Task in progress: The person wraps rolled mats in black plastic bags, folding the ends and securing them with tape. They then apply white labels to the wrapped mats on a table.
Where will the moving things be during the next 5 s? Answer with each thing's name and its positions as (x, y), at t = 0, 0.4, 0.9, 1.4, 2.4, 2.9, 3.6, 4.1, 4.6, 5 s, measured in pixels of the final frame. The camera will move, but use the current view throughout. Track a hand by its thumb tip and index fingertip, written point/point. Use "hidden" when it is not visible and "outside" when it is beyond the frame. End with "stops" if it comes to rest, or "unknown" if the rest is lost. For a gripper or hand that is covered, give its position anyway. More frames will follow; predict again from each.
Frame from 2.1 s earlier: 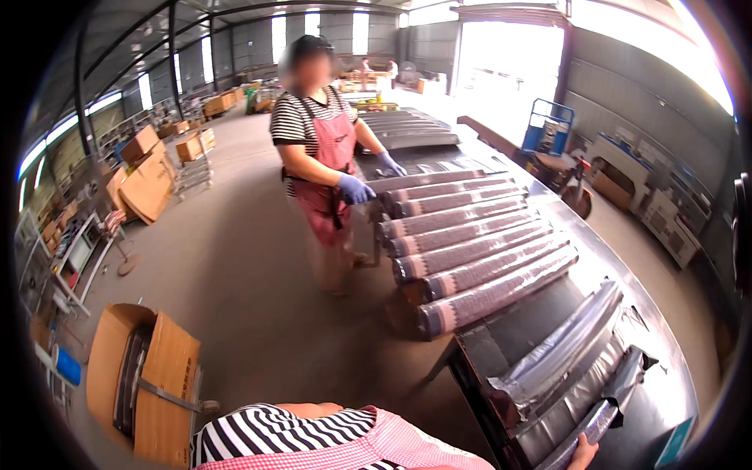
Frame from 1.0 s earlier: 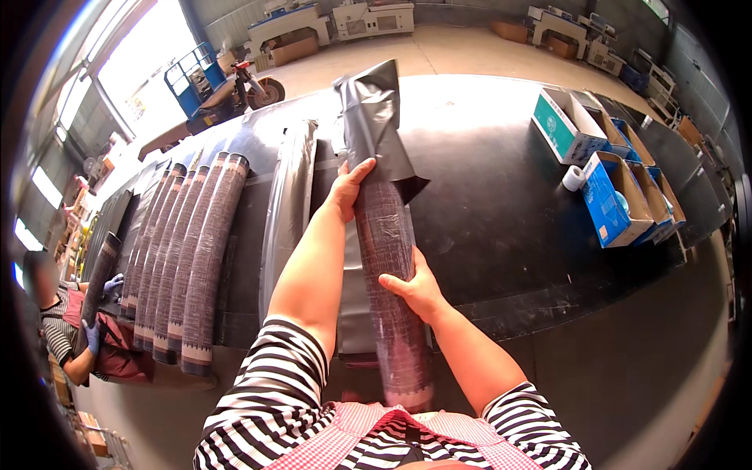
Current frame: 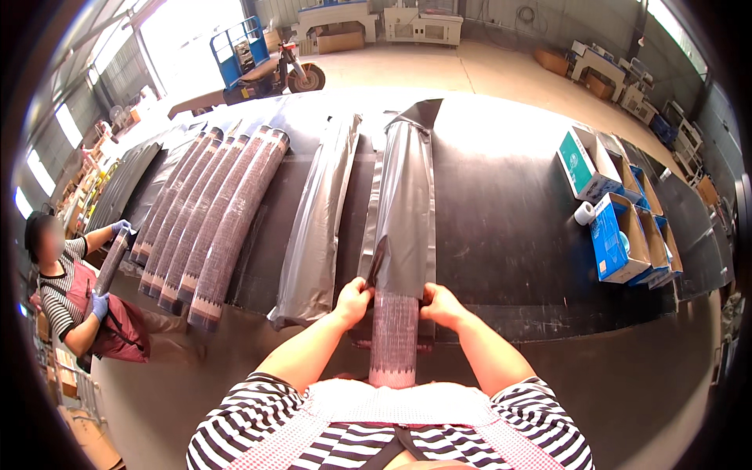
black plastic bag: (404, 202) (393, 248) (389, 237) (385, 228) (384, 226) (390, 221) (383, 230) (377, 231) (374, 270) (376, 274)
left hand: (373, 290)/(369, 293) (370, 379)/(379, 371) (365, 344)/(364, 342) (363, 333)/(357, 325) (366, 346)/(357, 346) (361, 343)/(352, 349) (353, 350)/(345, 342) (401, 365)/(400, 359) stops
right hand: (418, 312)/(414, 299) (406, 380)/(400, 365) (400, 361)/(404, 361) (405, 341)/(408, 344) (419, 346)/(438, 347) (424, 346)/(440, 350) (423, 349)/(431, 352) (408, 358)/(409, 360) (407, 363)/(408, 363) (407, 367)/(407, 366)

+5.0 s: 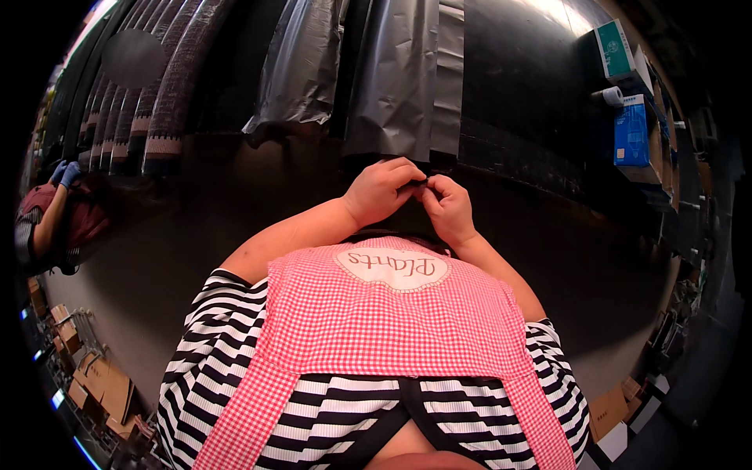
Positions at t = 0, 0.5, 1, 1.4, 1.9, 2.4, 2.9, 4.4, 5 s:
black plastic bag: (394, 68) (377, 17) (386, 19) (399, 22) (398, 28) (385, 23) (397, 18) (407, 11) outside
left hand: (415, 189)/(420, 179) (424, 187)/(419, 180) (410, 159)/(411, 157) (303, 238)/(298, 246) (287, 226)/(290, 210) (349, 148)/(355, 144) (358, 145)/(364, 138) (358, 115)/(355, 101) (397, 114)/(349, 74)
right hand: (422, 190)/(421, 190) (431, 180)/(431, 187) (437, 174)/(435, 183) (445, 178)/(442, 187) (468, 176)/(468, 166) (427, 156)/(421, 151) (428, 144)/(420, 134) (421, 122)/(423, 118) (379, 73)/(393, 61)

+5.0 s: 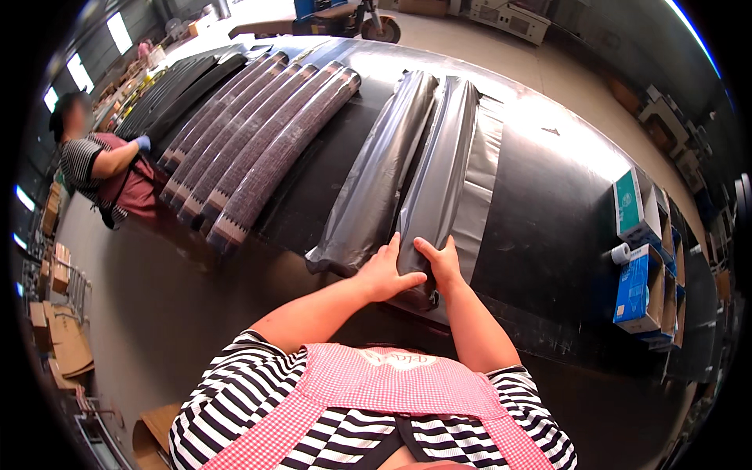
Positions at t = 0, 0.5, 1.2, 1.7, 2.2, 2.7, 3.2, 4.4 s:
black plastic bag: (439, 170) (408, 173) (348, 159) stops
rolled mat in black plastic wrap: (376, 170) (357, 162) (307, 226) stops
rolled purple mat in clear film: (280, 153) (280, 153) (280, 164) (247, 200) (329, 155) (487, 317) (502, 316) (458, 379)
left hand: (420, 280)/(394, 236) (341, 250)/(325, 215) (225, 231)/(230, 234) (213, 301)/(172, 278) (190, 302)/(168, 246) (311, 125)/(342, 121) (500, 223)/(528, 233) (407, 297)/(406, 295)
right hand: (415, 244)/(430, 232) (379, 233)/(407, 212) (324, 239)/(335, 213) (272, 168)/(253, 180) (363, 177)/(340, 130) outside/(553, 424) (480, 434)/(516, 416) (400, 463)/(433, 428)

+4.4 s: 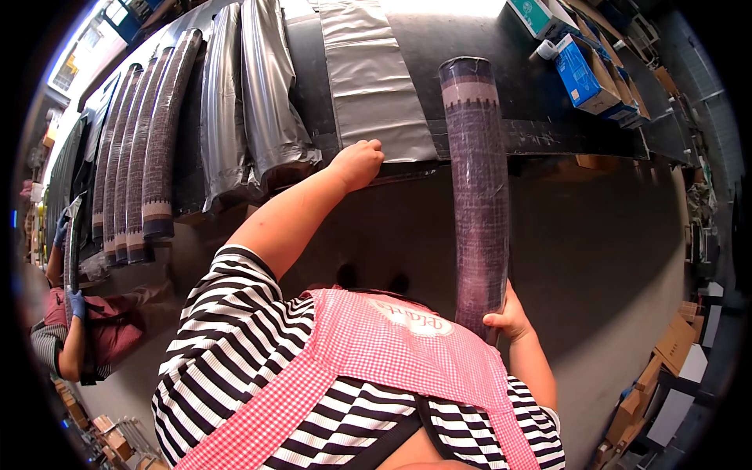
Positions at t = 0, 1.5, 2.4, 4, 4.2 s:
rolled purple mat in clear film: (478, 200) (384, 99) (399, 208) hidden hidden
black plastic bag: (370, 82) outside (361, 47) (367, 73) (364, 78)
left hand: (376, 167)/(374, 167) outside (362, 178)/(358, 174) (361, 185)/(352, 176) (365, 188)/(352, 180)
right hand: (485, 320)/(485, 271) (376, 153)/(419, 115) (432, 180)/(419, 168) (414, 164)/(414, 167) (417, 181)/(420, 185)

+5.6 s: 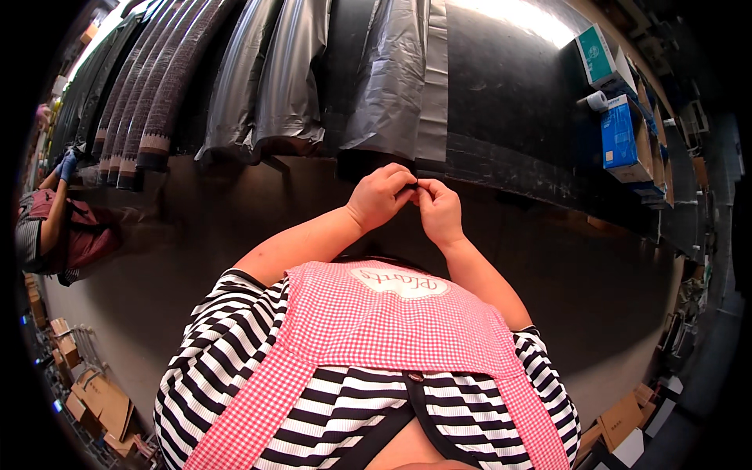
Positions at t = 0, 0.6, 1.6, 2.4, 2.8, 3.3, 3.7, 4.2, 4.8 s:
black plastic bag: (289, 65) (289, 65) (289, 65) (289, 65) (289, 65) (289, 65) (273, 27) (255, 40) (255, 40)
black plastic bag: (391, 80) (395, 71) (410, 28) (414, 33) (401, 30) (406, 27) (316, 29) (299, 35) (301, 34)
rolled purple mat in clear film: (172, 76) (172, 76) (172, 76) (172, 76) (172, 76) (172, 76) (172, 76) (190, 60) (152, 92)
left hand: (410, 191)/(411, 180) (326, 226)/(326, 227) (370, 128)/(379, 124) (367, 97)/(362, 117) (370, 109)/(367, 102) (306, 119)/(276, 84) (275, 132)/(263, 91) (186, 142)/(164, 120) (135, 190)/(148, 153)
right hand: (420, 189)/(413, 184) (433, 188)/(427, 188) (430, 132)/(426, 133) (431, 117)/(427, 133) (430, 114)/(431, 104) (394, 79)/(417, 60) (299, 107)/(339, 68) (283, 102)/(317, 73) (192, 114)/(209, 109)

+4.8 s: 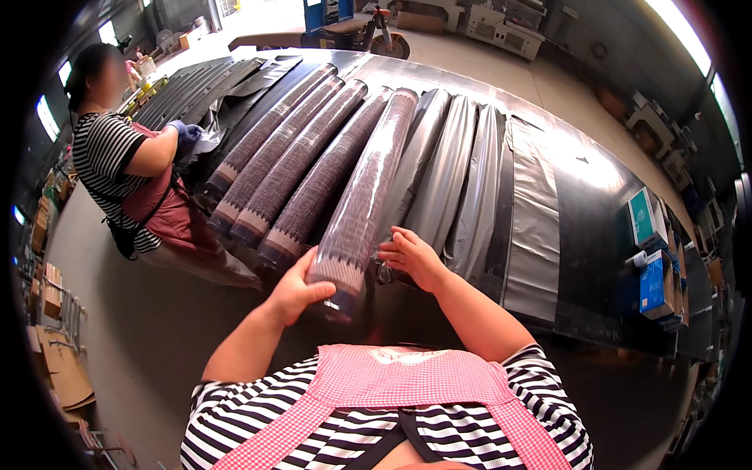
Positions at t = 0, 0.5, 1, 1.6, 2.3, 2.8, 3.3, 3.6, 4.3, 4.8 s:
rolled purple mat in clear film: (367, 194) (504, 192) (574, 338) (542, 361) (516, 372) (523, 375) (513, 370) (520, 364) (531, 279) (512, 278)
black plastic bag: (533, 217) (533, 217) (533, 217) (541, 235) (541, 234) (550, 236) (553, 236) (557, 229) (562, 147) (563, 164)
left hand: (336, 289)/(336, 250) (432, 354)/(443, 293) (510, 318)/(516, 312) (503, 306)/(504, 304) (511, 289)/(509, 289) (527, 280)/(528, 281) (522, 277)/(521, 277) (535, 282)/(537, 281) (554, 180)/(555, 180) (548, 194)/(546, 193)
right hand: (394, 236)/(390, 233) (510, 217)/(503, 203) (547, 412)/(549, 390) (507, 463)/(524, 436) (496, 466)/(518, 447) (504, 462)/(536, 444) (502, 461)/(525, 443) (502, 455)/(526, 438) (515, 341)/(543, 319) (565, 232)/(576, 222)

